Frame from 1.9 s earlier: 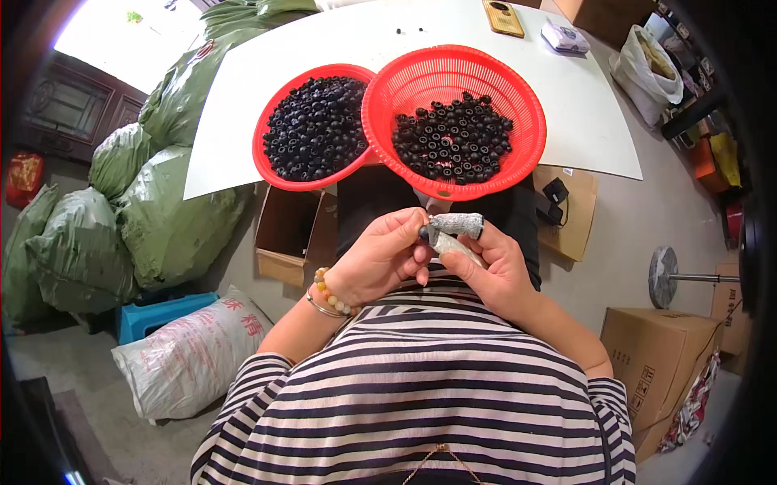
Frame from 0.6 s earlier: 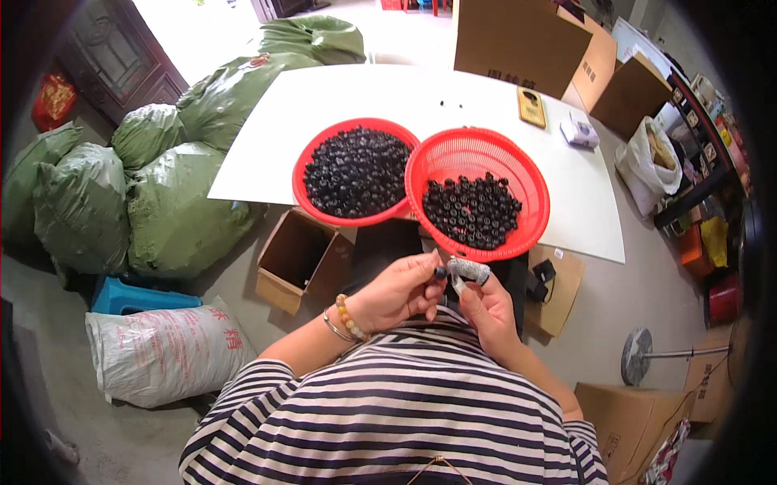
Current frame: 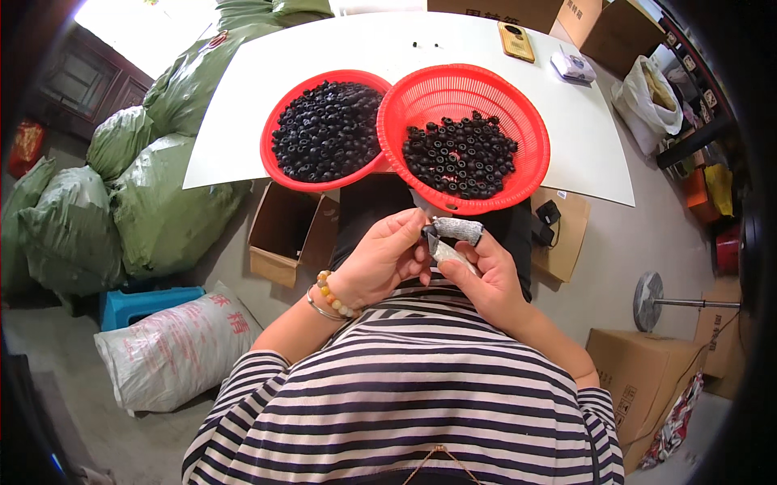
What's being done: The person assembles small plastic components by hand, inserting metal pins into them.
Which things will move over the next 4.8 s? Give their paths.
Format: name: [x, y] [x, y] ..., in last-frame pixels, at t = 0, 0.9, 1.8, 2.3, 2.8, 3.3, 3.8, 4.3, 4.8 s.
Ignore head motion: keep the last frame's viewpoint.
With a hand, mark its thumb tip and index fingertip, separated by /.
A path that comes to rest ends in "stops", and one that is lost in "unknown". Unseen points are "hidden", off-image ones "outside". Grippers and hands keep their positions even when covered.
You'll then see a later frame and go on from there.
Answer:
small knife with tape-wrapped handle: [447, 253] [453, 252] [447, 252] [432, 257] [433, 259] [432, 258] [434, 256] [429, 255] [428, 254]
small black plastic cap: [427, 230] [428, 233] [427, 233] [364, 169] hidden hidden hidden hidden hidden
left hand: [415, 212]/[429, 231] [419, 217]/[436, 230] [417, 215]/[434, 224] [354, 160]/[361, 172] [338, 111]/[335, 110] [427, 114]/[427, 104] [458, 156]/[460, 150] [456, 163]/[458, 152] [471, 149]/[471, 140]
right hand: [448, 261]/[438, 231] [455, 261]/[446, 227] [450, 260]/[442, 233] [432, 267]/[426, 245] [431, 266]/[429, 251] [431, 267]/[425, 248] [433, 265]/[428, 247] [427, 264]/[421, 247] [426, 261]/[421, 245]

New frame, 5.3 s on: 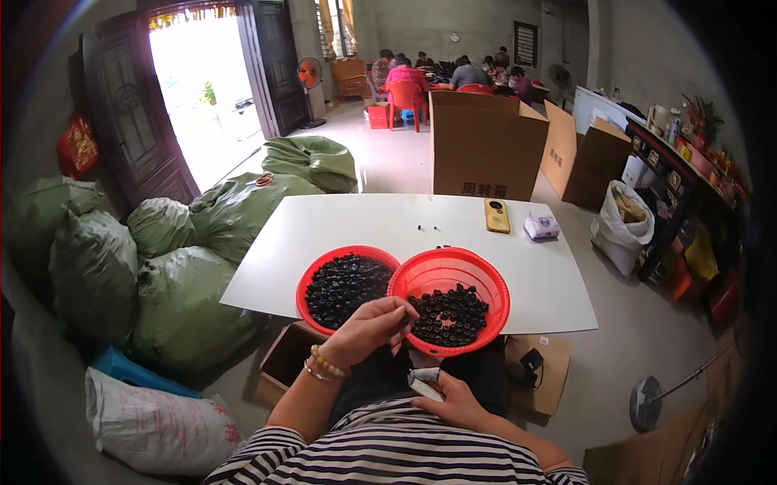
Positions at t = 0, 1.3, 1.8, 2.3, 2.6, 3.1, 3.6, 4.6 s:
small knife with tape-wrapped handle: [424, 388] [444, 379] [436, 378] [426, 389] [420, 389] [423, 386] stops
left hand: [403, 309]/[414, 317] [394, 368]/[403, 357] [393, 367]/[401, 359] [400, 373]/[407, 365] [403, 372]/[406, 366] [405, 373]/[407, 369] [404, 374]/[405, 370] [409, 370]/[411, 365]
right hand: [416, 402]/[417, 378] [444, 396]/[435, 371] [441, 382]/[433, 360] [425, 400]/[425, 372] [420, 399]/[421, 372] [424, 394]/[422, 373] [426, 390]/[419, 371] [430, 390]/[425, 371]

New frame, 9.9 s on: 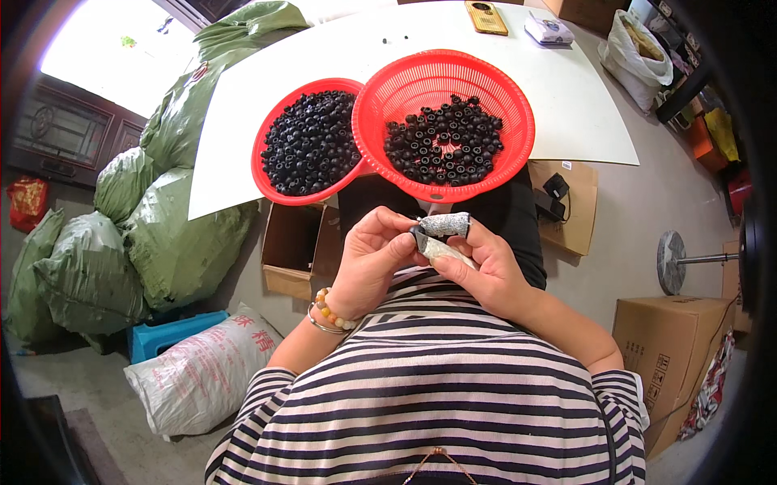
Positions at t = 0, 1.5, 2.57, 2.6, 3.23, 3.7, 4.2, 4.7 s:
left hand: [409, 235]/[410, 225] [401, 226]/[410, 220] [399, 229]/[409, 229] [398, 229]/[408, 229] [400, 229]/[406, 227] [395, 222]/[402, 233] stops

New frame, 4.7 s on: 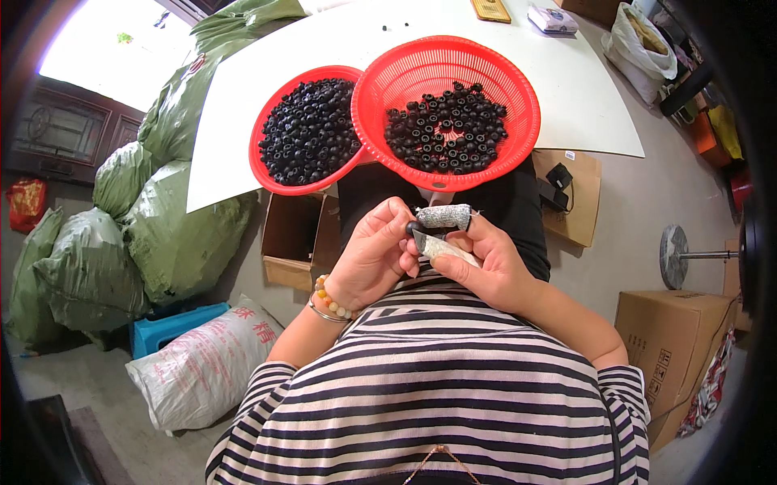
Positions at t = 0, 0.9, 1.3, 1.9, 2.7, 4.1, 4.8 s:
small knife with tape-wrapped handle: [436, 247] [445, 222] [438, 220] [435, 244] [435, 240] [446, 218] [446, 221]
small black plastic cap: [413, 228] [425, 234] [429, 238] [412, 221] [415, 221] [432, 243] hidden
left hand: [397, 210]/[405, 220] [408, 220]/[412, 223] [417, 234]/[418, 225] [403, 224]/[407, 212] [407, 226]/[408, 212] [427, 242]/[425, 235] [309, 139]/[315, 130]
right hand: [442, 258]/[427, 222] [454, 236]/[440, 208] [444, 231]/[429, 209] [440, 256]/[426, 218] [439, 250]/[427, 214] [446, 229]/[438, 194] [446, 235]/[437, 208]

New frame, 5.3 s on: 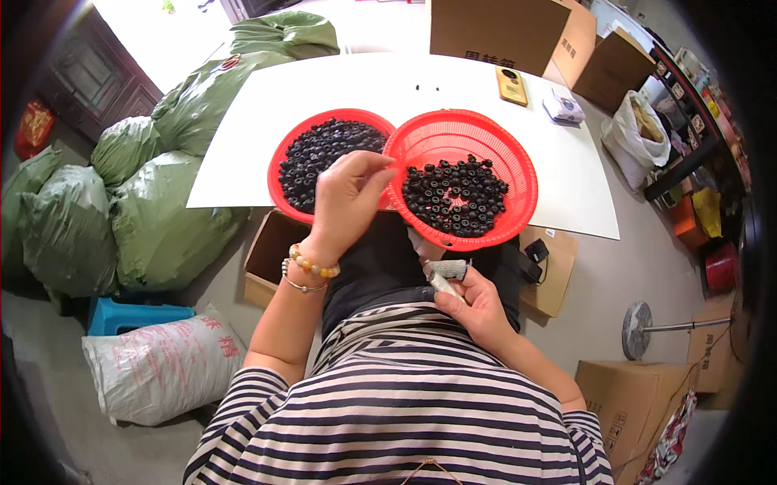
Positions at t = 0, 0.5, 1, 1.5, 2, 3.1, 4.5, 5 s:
small knife with tape-wrapped handle: [442, 285] [448, 287] [445, 283] [450, 267] [455, 270] [447, 294] [447, 285] [444, 294]
left hand: [391, 173]/[390, 166] [467, 212]/[466, 201] [460, 213]/[463, 201] [434, 188]/[438, 200] [440, 289]/[448, 278] [421, 274]/[425, 261] [424, 270]/[426, 264] [416, 259]/[425, 270]
right hand: [439, 297]/[432, 268] [444, 299]/[437, 269] [440, 293]/[433, 268] [455, 276]/[442, 255] [465, 266]/[447, 267] [449, 307]/[440, 277] [453, 293]/[441, 266] [448, 306]/[442, 269]

